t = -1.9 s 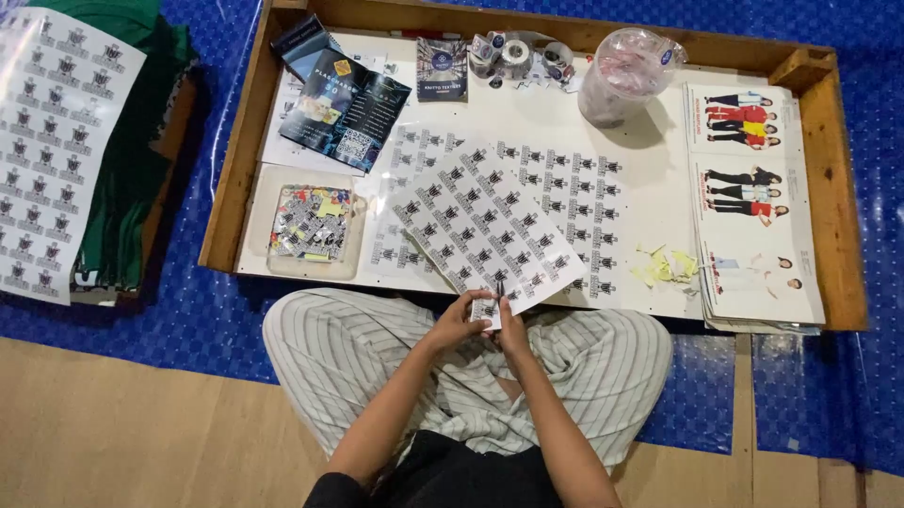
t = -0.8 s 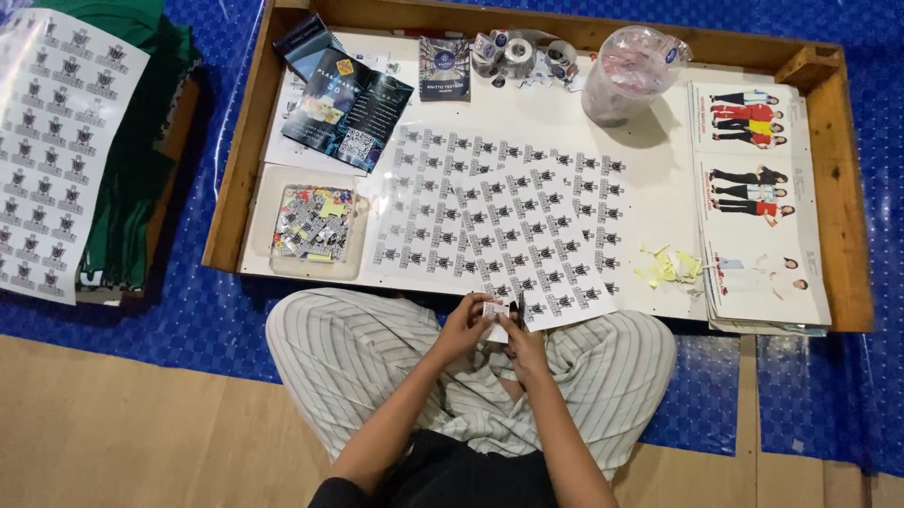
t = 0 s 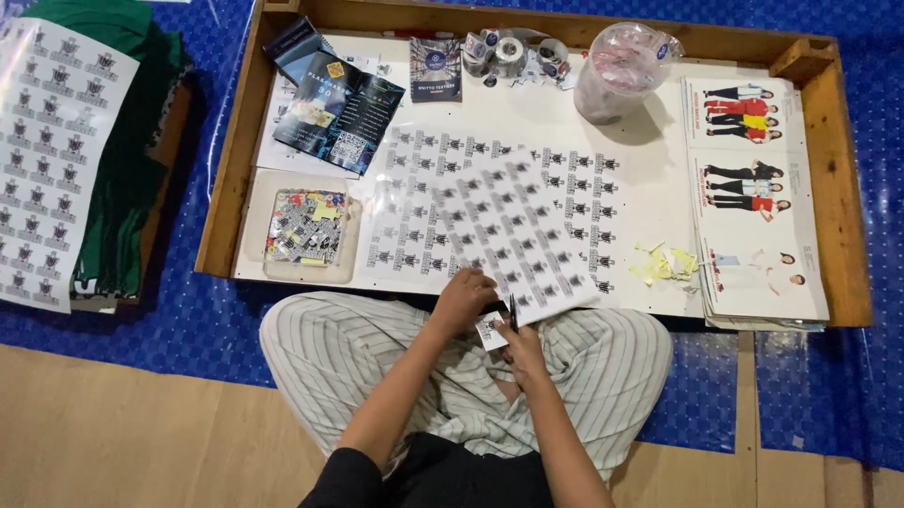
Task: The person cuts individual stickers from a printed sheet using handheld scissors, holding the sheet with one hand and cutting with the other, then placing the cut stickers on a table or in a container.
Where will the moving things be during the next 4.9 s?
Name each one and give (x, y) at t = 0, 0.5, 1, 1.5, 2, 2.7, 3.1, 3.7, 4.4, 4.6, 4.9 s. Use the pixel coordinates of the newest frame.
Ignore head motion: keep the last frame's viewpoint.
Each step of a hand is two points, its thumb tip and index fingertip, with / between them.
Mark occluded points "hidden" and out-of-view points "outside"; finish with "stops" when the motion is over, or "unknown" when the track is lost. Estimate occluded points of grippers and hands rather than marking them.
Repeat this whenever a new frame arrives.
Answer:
white printed sticker sheet: (513, 237) (461, 213) stops
small white logo sticker: (492, 332) (496, 325) (496, 304) (490, 308) (488, 293) (496, 300) (498, 302) stops
small black scissors: (511, 313) (529, 315) (523, 315) (549, 296) (507, 324) (513, 336) stops
left hand: (491, 302)/(493, 297) (498, 299)/(501, 284) (485, 302)/(484, 287) (493, 318)/(491, 284) (491, 294)/(489, 291) (499, 306)/(495, 296) (503, 313)/(492, 299) stops
right hand: (496, 323)/(498, 328) (499, 318)/(511, 318) (501, 322)/(508, 323) (552, 298)/(532, 294) (513, 328)/(496, 341) (524, 325)/(511, 357) (523, 328)/(515, 360) stops

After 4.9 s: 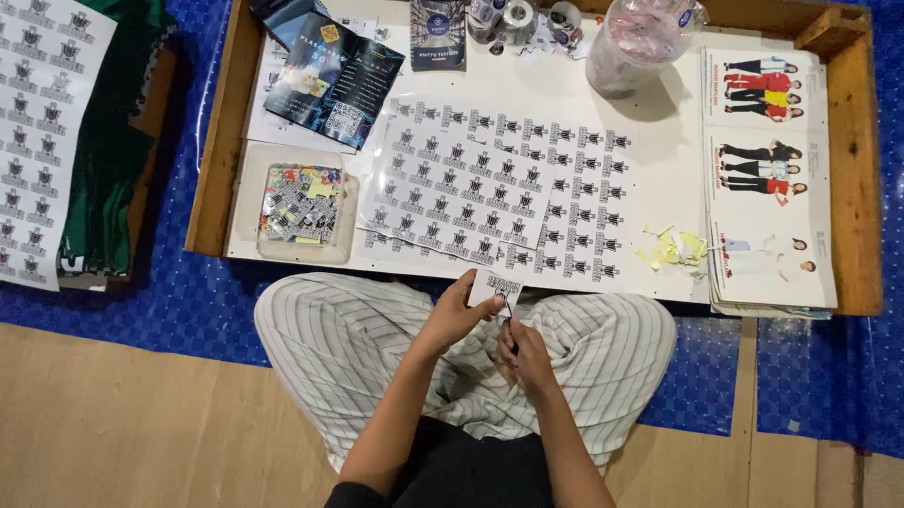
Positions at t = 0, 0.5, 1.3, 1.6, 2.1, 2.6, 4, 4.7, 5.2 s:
small white logo sticker: (496, 292) (494, 295) (495, 297) (497, 298) (499, 299) (500, 300) (505, 301) (509, 311) (519, 311)
left hand: (502, 301)/(496, 286) (499, 294)/(495, 284) (501, 296)/(494, 296) (504, 297)/(493, 302) (503, 299)/(491, 304) (508, 298)/(496, 304) (512, 301)/(509, 281) (505, 305)/(509, 295) (507, 302)/(509, 304)

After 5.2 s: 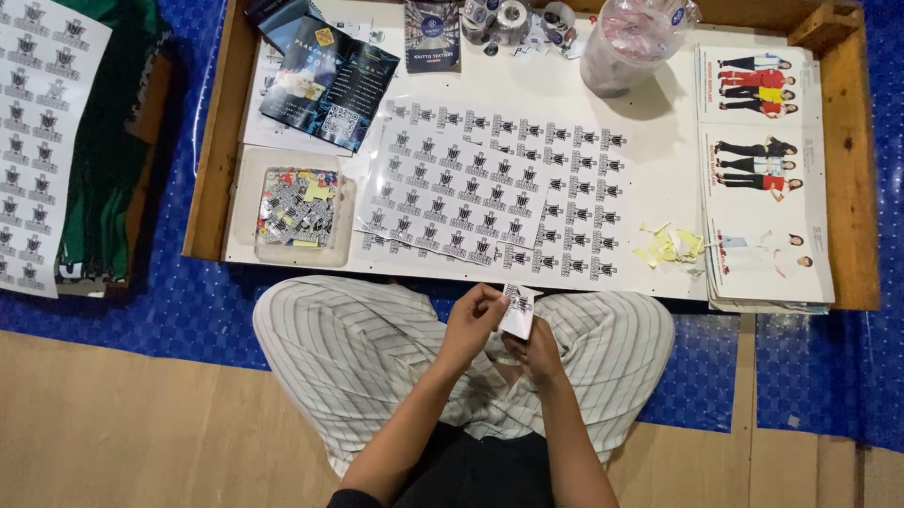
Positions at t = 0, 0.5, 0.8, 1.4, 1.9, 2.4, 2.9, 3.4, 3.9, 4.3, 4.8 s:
small white logo sticker: (517, 310) (517, 313) (518, 313) (520, 312) (521, 314) (521, 314) (517, 313) (506, 316) (500, 320) (497, 319) (507, 318)
right hand: (518, 307)/(514, 333) (517, 309)/(517, 352) (524, 312)/(523, 357) (519, 314)/(516, 342) (505, 339)/(513, 343) (518, 326)/(517, 337) (514, 328)/(515, 331) (519, 314)/(513, 340) (522, 315)/(523, 341) (523, 315)/(526, 342) (523, 313)/(518, 337)

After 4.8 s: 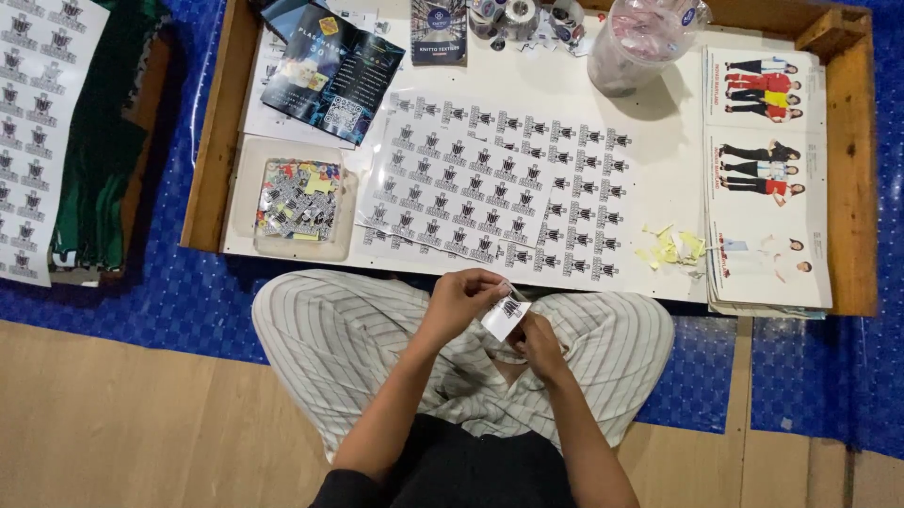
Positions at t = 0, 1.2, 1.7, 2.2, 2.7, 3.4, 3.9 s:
small black scissors: (518, 336) (525, 338) (528, 313) stops
right hand: (520, 309)/(514, 332) (526, 318)/(512, 339) (533, 308)/(530, 336) (533, 312)/(529, 338) (533, 311)/(531, 335) (530, 307)/(541, 340) (530, 310)/(540, 343)

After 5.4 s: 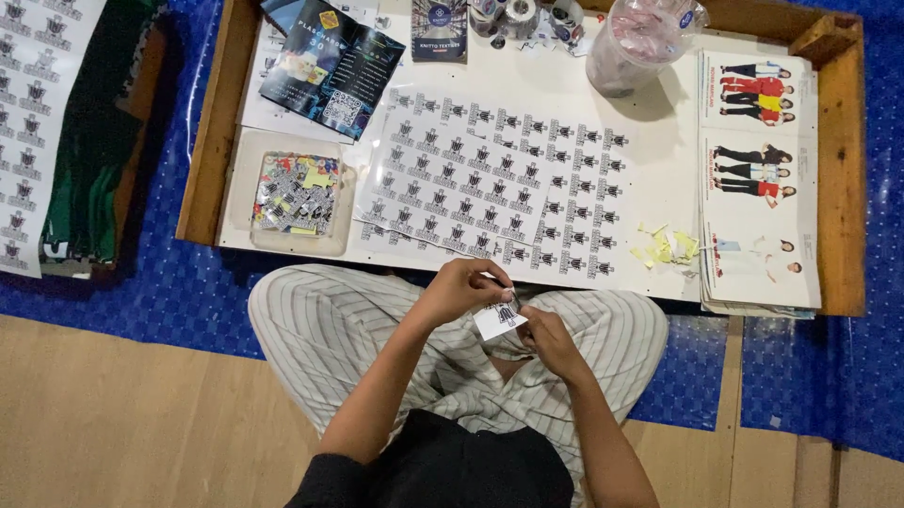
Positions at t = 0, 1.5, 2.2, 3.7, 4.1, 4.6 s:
small white logo sticker: (499, 316) (490, 302) (495, 303) (486, 294) (495, 262) (495, 268)
left hand: (506, 297)/(509, 284) (502, 298)/(507, 290) (510, 291)/(513, 280) (491, 300)/(503, 285) (490, 261)/(486, 245) (516, 281)/(507, 262)

